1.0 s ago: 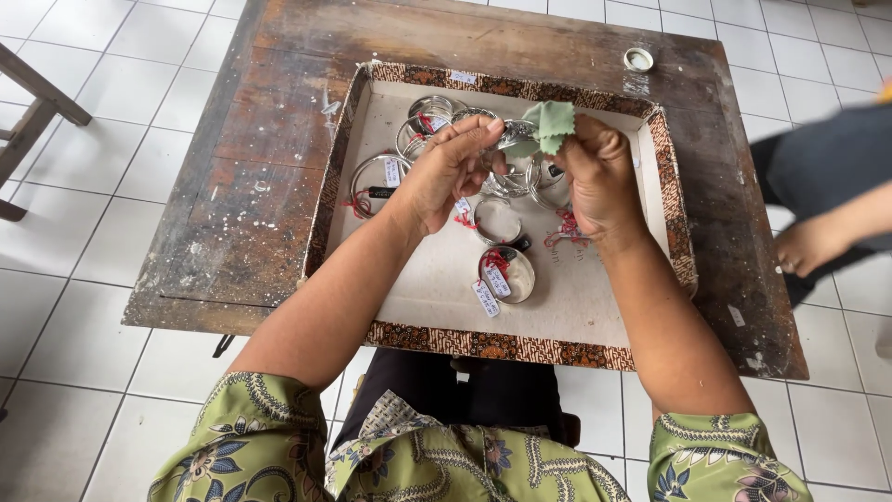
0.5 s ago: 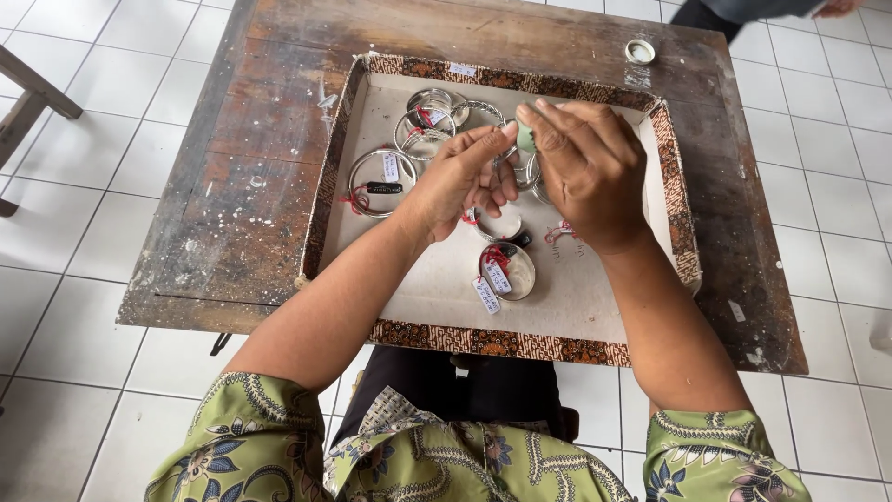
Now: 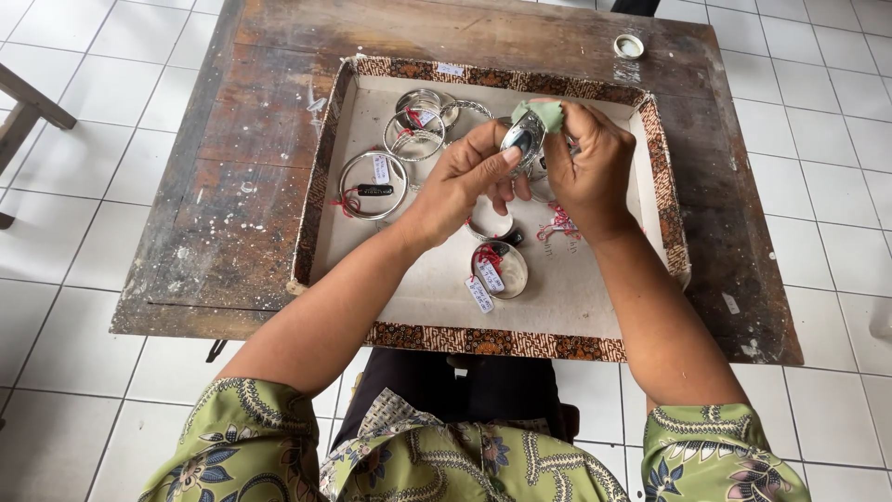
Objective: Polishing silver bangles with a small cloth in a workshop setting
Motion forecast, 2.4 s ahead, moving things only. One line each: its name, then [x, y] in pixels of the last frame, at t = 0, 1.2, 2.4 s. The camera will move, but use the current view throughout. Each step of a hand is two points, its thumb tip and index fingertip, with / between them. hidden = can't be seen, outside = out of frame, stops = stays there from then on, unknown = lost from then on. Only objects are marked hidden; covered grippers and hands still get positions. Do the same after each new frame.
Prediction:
small green polishing cloth: [544, 116] [517, 119] [495, 129]
left hand: [520, 151]/[522, 162] [522, 169]/[522, 170] [516, 172]/[496, 185]
right hand: [548, 109]/[536, 106] [541, 117]/[521, 100] [519, 135]/[502, 121]

